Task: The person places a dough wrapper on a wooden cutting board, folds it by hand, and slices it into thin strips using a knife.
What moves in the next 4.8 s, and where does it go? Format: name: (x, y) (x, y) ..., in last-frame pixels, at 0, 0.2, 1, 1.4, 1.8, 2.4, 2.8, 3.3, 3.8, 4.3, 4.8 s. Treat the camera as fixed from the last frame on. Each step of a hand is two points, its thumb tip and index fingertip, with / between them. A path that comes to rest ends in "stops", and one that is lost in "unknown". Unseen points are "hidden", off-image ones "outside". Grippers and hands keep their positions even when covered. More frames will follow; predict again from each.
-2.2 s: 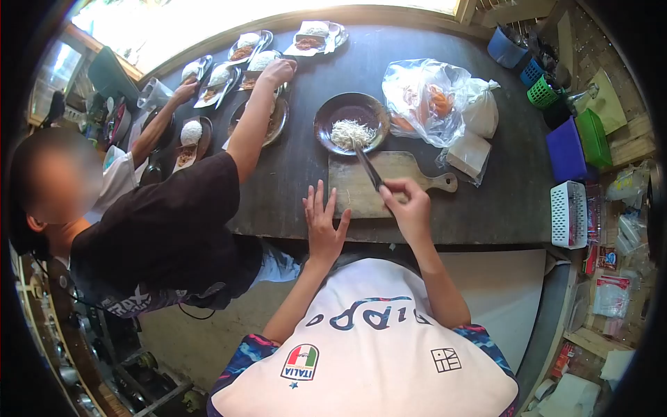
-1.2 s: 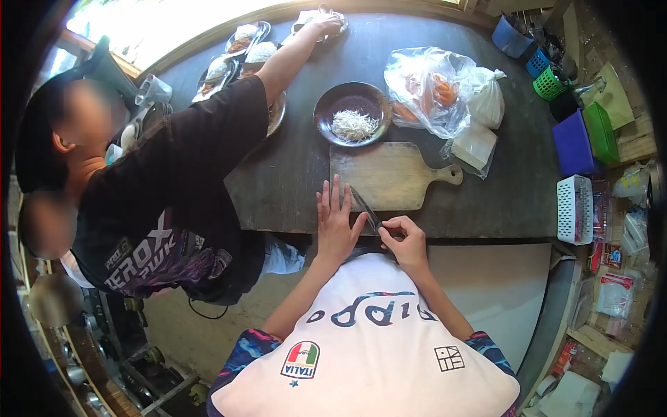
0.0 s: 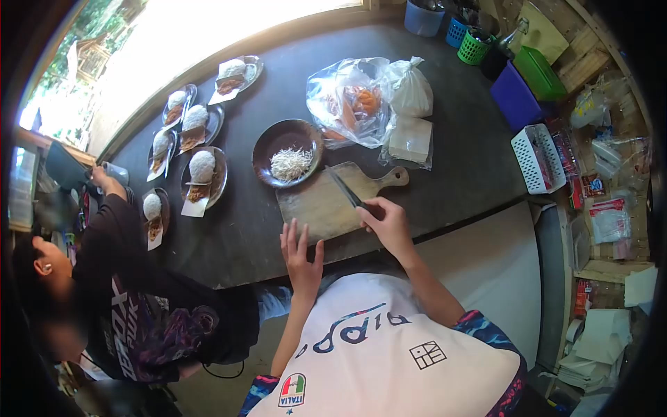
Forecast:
black-handled kitchen knife: (349, 194) (394, 184) (435, 143) (435, 142) (436, 142) (436, 140) (436, 141) (434, 143) (435, 133) (436, 130) (438, 145)
square dough wrapper: hidden hidden hidden hidden hidden hidden hidden hidden (408, 158) (405, 159) (340, 185)
clear plastic pack of dough wrappers: (409, 140) (409, 140) (414, 135) (413, 134) (413, 133) (413, 132) (414, 133) (411, 135) (410, 139) (412, 145) (405, 153)
left hand: (318, 243)/(309, 227) (348, 230)/(347, 225) (412, 152)/(414, 141) (415, 154)/(419, 149) (412, 153)/(420, 149) (411, 156)/(415, 148) (410, 158)/(414, 149) (408, 167)/(413, 159) (408, 176)/(409, 169) (406, 169)/(406, 165) (323, 179)/(329, 176)
right hand: (357, 212)/(361, 203) (397, 203)/(400, 201) (418, 162)/(434, 153) (421, 162)/(433, 155) (422, 163)/(433, 154) (425, 161)/(433, 154) (426, 160)/(434, 153) (419, 160)/(432, 152) (421, 153)/(435, 143) (426, 148)/(434, 142) (411, 163)/(430, 173)

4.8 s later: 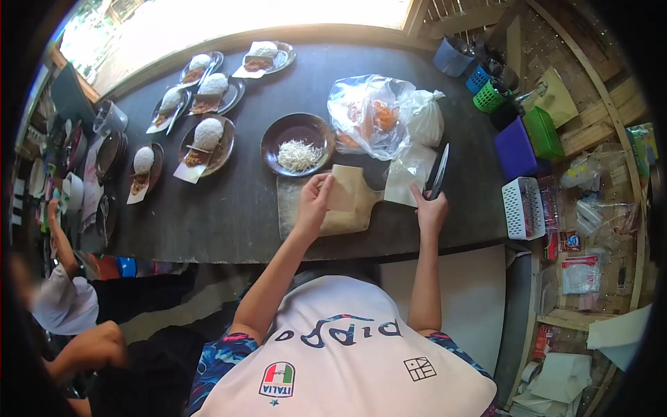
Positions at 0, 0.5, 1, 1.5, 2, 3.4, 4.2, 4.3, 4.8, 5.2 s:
black-handled kitchen knife: (440, 175) (442, 186) (444, 186) (438, 168) (442, 178) (419, 204) (345, 217) (346, 220) (335, 221) (339, 213)
square dough wrapper: (345, 188) (329, 206) (328, 206) (327, 208) (320, 218) (320, 218) (303, 213) (304, 213) (313, 212) (318, 214)
clear plastic pack of dough wrappers: (409, 175) (410, 173) (413, 165) stops
left hand: (331, 177)/(336, 177) (323, 197)/(323, 192) (319, 198)/(322, 195) (322, 204)/(321, 201) (308, 214)/(305, 205) (308, 216)/(306, 208) (286, 207)/(282, 206) (286, 205)/(283, 205) (295, 203)/(292, 200) (302, 205)/(302, 197)
right hand: (412, 185)/(426, 198) (414, 185)/(421, 197) (420, 178)/(419, 189) (416, 170)/(416, 176) (415, 174)/(417, 186) (400, 212)/(404, 210) (346, 227)/(356, 227) (346, 228)/(355, 229) (338, 232)/(343, 230) (343, 231)/(350, 223)

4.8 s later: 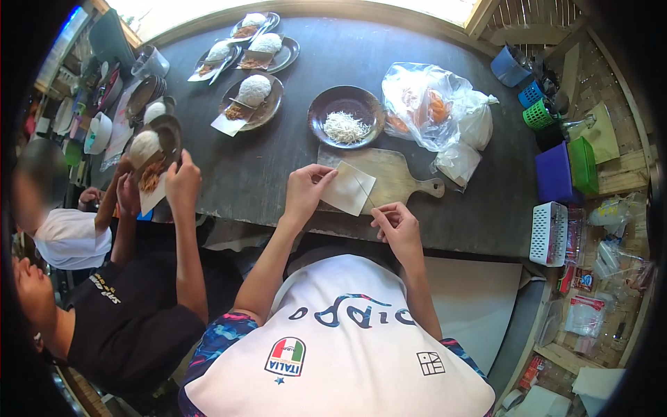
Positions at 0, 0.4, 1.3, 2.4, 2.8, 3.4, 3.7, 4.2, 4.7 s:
black-handled kitchen knife: (372, 201) (377, 193) (380, 193) (378, 183) (371, 183) (361, 184) stops
left hand: (334, 174)/(332, 171) (342, 178)/(342, 170) (340, 167)/(344, 157) (348, 206)/(337, 176) (348, 193)/(339, 172) (343, 183)/(345, 166) (343, 183)/(345, 166) (342, 180)/(345, 161) (342, 167)/(354, 145)
right hand: (373, 212)/(377, 212) (377, 213)/(386, 207) (386, 211)/(388, 197) (385, 206)/(381, 182) (379, 209)/(376, 184) (367, 208)/(362, 183) (368, 207)/(362, 183) (372, 208)/(361, 180) (374, 209)/(360, 180)

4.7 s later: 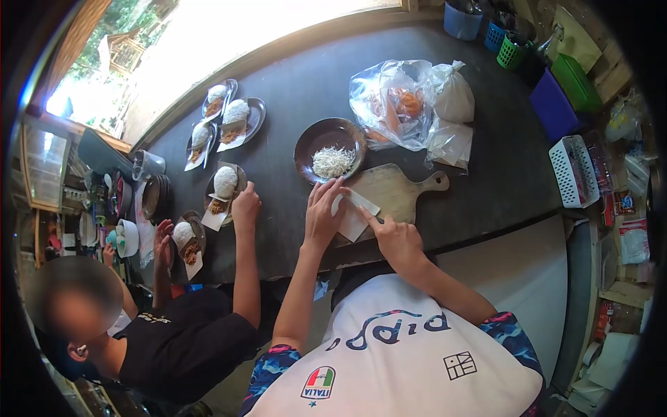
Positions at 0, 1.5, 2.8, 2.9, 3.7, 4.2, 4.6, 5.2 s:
black-handled kitchen knife: (363, 211) (391, 230) (356, 213) (356, 213) (368, 225) (390, 239) (366, 220) (353, 221)
left hand: (342, 201)/(342, 177) (343, 199)/(344, 186) (333, 209)/(328, 190) (333, 209)/(328, 190) (334, 207)/(339, 188) (336, 207)/(335, 187) (338, 230)/(327, 205) (333, 222)/(324, 197)
right hand: (385, 228)/(361, 206) (422, 258)/(398, 234) (381, 234)/(357, 211) (381, 235)/(357, 211) (395, 250)/(370, 224) (415, 267)/(395, 242) (386, 242)/(367, 218) (375, 241)/(351, 216)

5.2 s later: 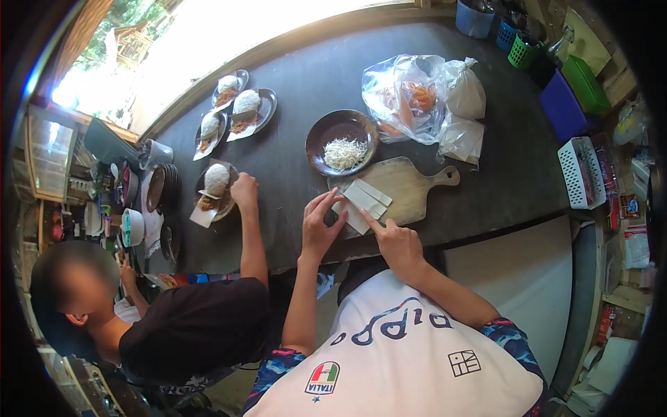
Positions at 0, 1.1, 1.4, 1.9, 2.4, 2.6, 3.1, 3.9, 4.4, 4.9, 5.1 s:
black-handled kitchen knife: (364, 213) (385, 231) (397, 239) (396, 232) (375, 219) (368, 218) (365, 223) (375, 228) (400, 243) (410, 242) (407, 236)
left hand: (344, 213)/(336, 188) (341, 203)/(342, 181) (347, 224)/(342, 196) (351, 226)/(340, 197) (348, 214)/(337, 187) (348, 213)/(332, 182) (344, 212)/(337, 180) (342, 212)/(340, 181) (342, 212)/(341, 181) (341, 217)/(345, 190) (347, 219)/(354, 194)
right hand: (385, 233)/(362, 208) (411, 260)/(388, 233) (422, 266)/(399, 241) (415, 256)/(402, 232) (393, 240)/(376, 219) (385, 237)/(368, 217) (387, 240)/(365, 218) (402, 250)/(377, 226) (429, 269)/(405, 245) (422, 255)/(414, 237) (420, 249)/(412, 232)

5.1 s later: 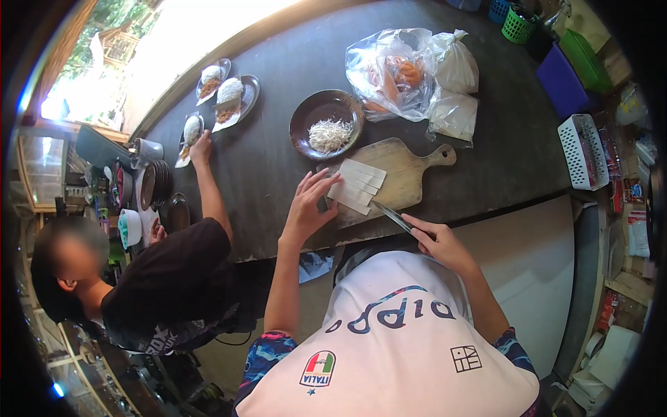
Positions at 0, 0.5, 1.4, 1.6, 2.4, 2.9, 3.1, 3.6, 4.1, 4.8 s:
black-handled kitchen knife: (398, 219) (401, 222) (392, 229) (395, 228) (414, 217) (390, 218) (383, 215) (391, 213) (410, 212) (388, 206)
left hand: (335, 203)/(340, 177) (340, 198)/(339, 171) (353, 180)/(358, 162) (342, 198)/(345, 178) (342, 203)/(340, 184) (344, 205)/(341, 182) (343, 204)/(343, 184) (340, 192)/(345, 183) stops
right hand: (412, 232)/(403, 215) (417, 235)/(407, 217) (400, 236)/(391, 219) (409, 237)/(399, 222) (428, 226)/(420, 212) (400, 223)/(391, 211) (394, 220)/(385, 208) (404, 219)/(395, 208) (425, 218)/(417, 207) (400, 211)/(392, 200)

